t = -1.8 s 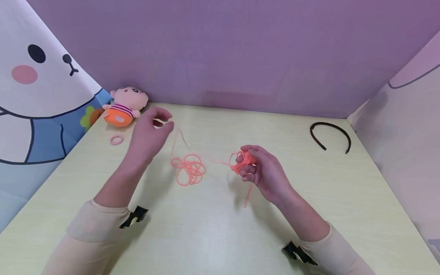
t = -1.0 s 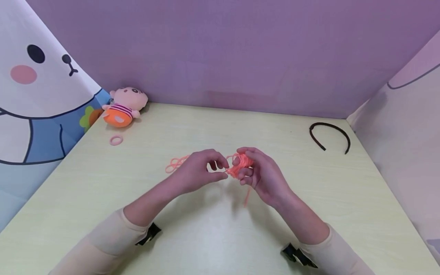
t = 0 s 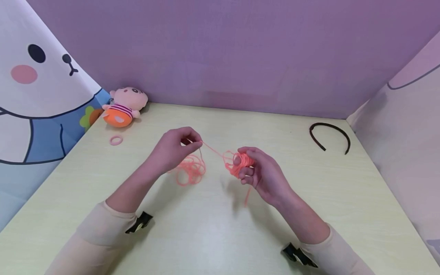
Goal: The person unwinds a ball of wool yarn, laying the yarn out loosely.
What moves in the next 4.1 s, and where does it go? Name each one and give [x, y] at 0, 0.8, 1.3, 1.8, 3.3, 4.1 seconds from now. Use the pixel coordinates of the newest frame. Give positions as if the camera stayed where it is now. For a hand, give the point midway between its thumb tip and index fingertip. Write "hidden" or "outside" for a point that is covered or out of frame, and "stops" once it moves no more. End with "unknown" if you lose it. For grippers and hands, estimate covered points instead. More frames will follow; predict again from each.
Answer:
left hand: [199, 144] [180, 124] [171, 116] [167, 117] [216, 168] [200, 141]
right hand: [242, 152] [243, 150] [246, 149] [249, 147] [245, 149] [243, 148]

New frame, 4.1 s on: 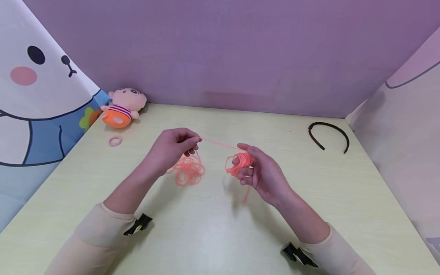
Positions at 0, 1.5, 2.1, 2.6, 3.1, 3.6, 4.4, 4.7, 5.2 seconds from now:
coral pink ball of yarn: [240, 163] [249, 156] [247, 156] [246, 157] stops
left hand: [198, 141] [174, 123] [196, 146] [226, 172] [215, 164] [198, 141] [175, 117] [160, 106] [190, 133]
right hand: [241, 147] [253, 142] [251, 142] [251, 142] [252, 142] [250, 144] stops

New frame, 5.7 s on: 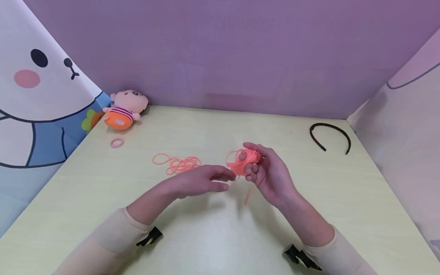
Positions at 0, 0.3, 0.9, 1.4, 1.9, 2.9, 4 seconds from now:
coral pink ball of yarn: [244, 160] [244, 160] [240, 163] [237, 169] [237, 167] [247, 160] [245, 161]
left hand: [231, 182] [227, 182] [213, 160] [203, 146] [195, 135] [178, 123] [223, 174]
right hand: [249, 146] [250, 145] [245, 149] [237, 155] [238, 152] [250, 145] [247, 146]

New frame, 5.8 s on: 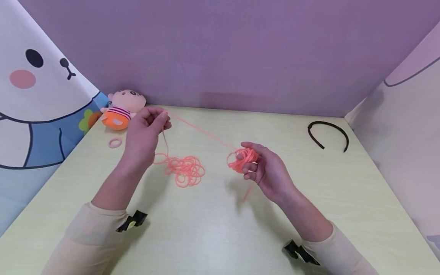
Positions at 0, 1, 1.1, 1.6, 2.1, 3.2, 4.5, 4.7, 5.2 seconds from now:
coral pink ball of yarn: [244, 159] [243, 159] [242, 160] [240, 163] [242, 160] [241, 162] [237, 164] stops
left hand: [166, 113] [207, 152] [215, 161] [225, 171] [214, 163] [183, 129] [210, 155] [219, 162] [217, 160]
right hand: [246, 146] [245, 145] [245, 146] [241, 148] [244, 146] [243, 148] [239, 150] [234, 154] [235, 153]

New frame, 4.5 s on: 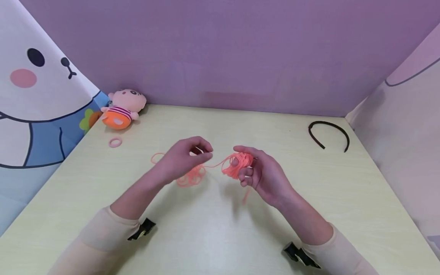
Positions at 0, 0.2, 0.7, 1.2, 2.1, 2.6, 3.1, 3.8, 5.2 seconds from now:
coral pink ball of yarn: [237, 163] [235, 167] [235, 166] [244, 159] stops
left hand: [210, 154] [219, 161] [217, 159] [210, 154] [179, 125] [158, 111] [142, 106] [181, 128] [216, 161]
right hand: [239, 149] [234, 153] [235, 152] [244, 146] stops

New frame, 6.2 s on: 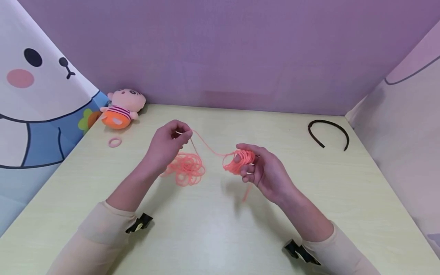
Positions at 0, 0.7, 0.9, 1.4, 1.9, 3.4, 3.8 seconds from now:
left hand: [189, 132] [170, 117] [165, 115] [165, 120] [213, 153] [186, 135] [171, 126]

